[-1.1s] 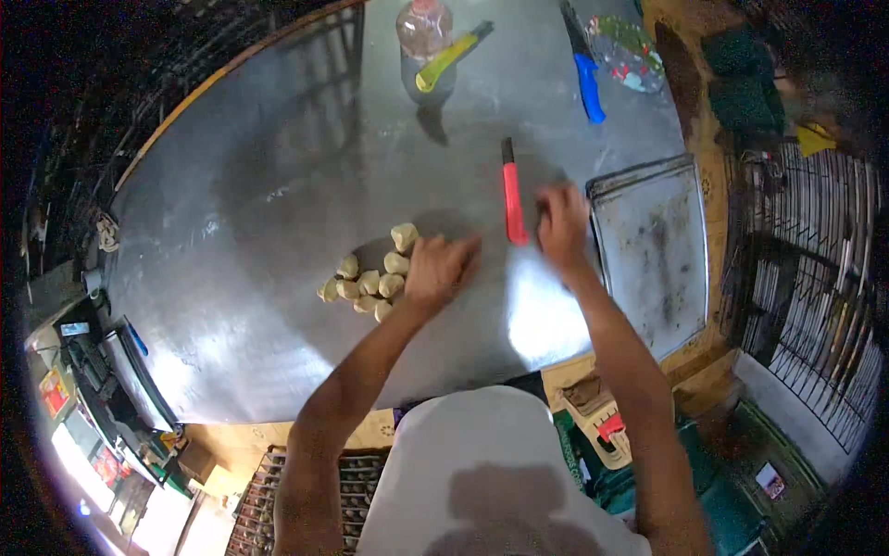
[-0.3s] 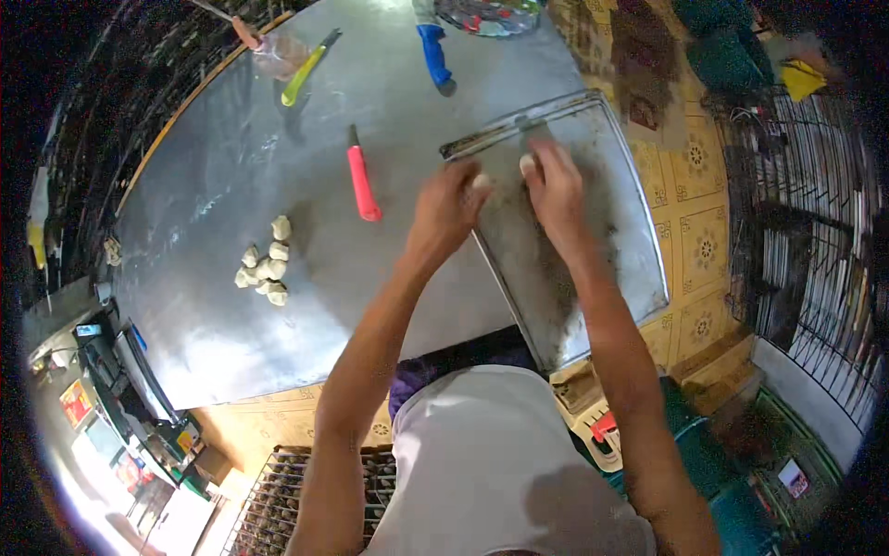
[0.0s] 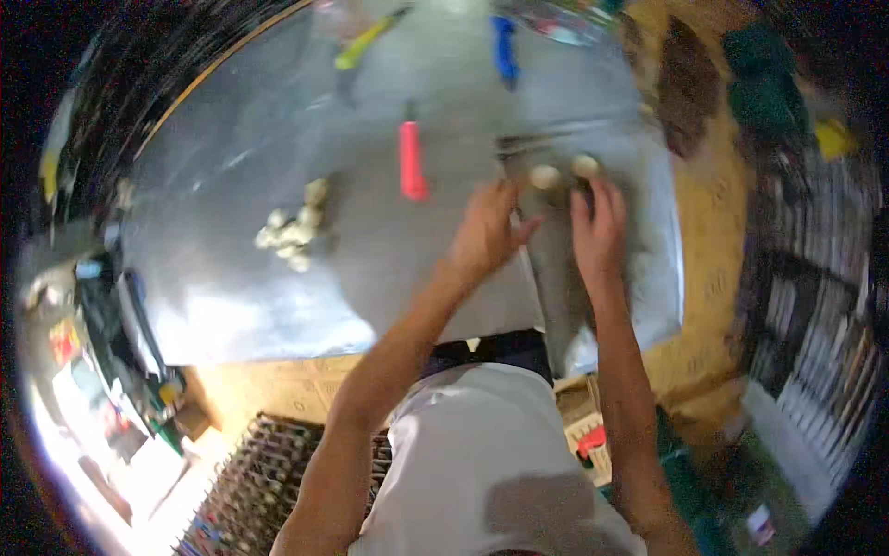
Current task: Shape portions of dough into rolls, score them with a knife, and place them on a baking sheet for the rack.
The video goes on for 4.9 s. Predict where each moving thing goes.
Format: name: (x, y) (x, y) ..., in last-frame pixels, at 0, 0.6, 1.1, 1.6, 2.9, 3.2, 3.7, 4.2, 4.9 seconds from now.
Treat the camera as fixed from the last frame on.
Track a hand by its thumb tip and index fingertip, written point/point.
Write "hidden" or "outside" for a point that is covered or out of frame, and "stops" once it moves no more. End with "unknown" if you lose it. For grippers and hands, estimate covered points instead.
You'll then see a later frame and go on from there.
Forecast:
pale dough ball: (301, 234) (302, 229) (337, 348) (336, 323) (354, 204) (359, 205) (384, 171) (385, 187) (633, 154)
pale dough ball: (299, 260) (316, 253) (472, 317) (475, 305) (478, 188) (491, 200) (483, 157) (464, 176) (654, 148)
left hand: (535, 218)/(526, 180) (345, 255)/(334, 242) (360, 338)/(347, 321) (365, 297)/(356, 279) (393, 187)/(382, 168) (397, 206)/(390, 181) (430, 171)/(425, 143) (415, 177)/(410, 158) (634, 167)/(627, 145)
right hand: (580, 193)/(589, 173) (460, 243)/(464, 216) (466, 305)/(470, 293) (476, 288)/(467, 280) (476, 183)/(466, 168) (489, 199)/(478, 182) (481, 159)/(475, 142) (460, 164)/(453, 147) (646, 152)/(649, 138)

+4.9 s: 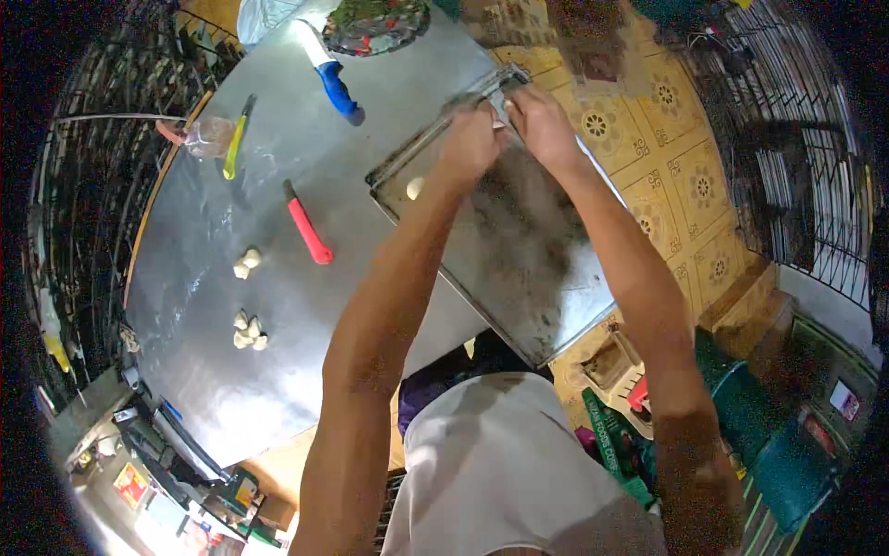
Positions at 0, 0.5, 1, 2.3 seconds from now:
pale dough piece: (242, 270) (256, 255) (333, 362) (297, 328)
pale dough piece: (251, 257) (261, 249) (334, 357) (381, 281)
left hand: (507, 135)/(492, 117) (283, 255)/(265, 245) (352, 359)/(337, 344) (309, 303)/(287, 296)
right hand: (513, 113)/(511, 97) (387, 284)/(383, 260) (348, 351)/(340, 332) (397, 276)/(385, 269)

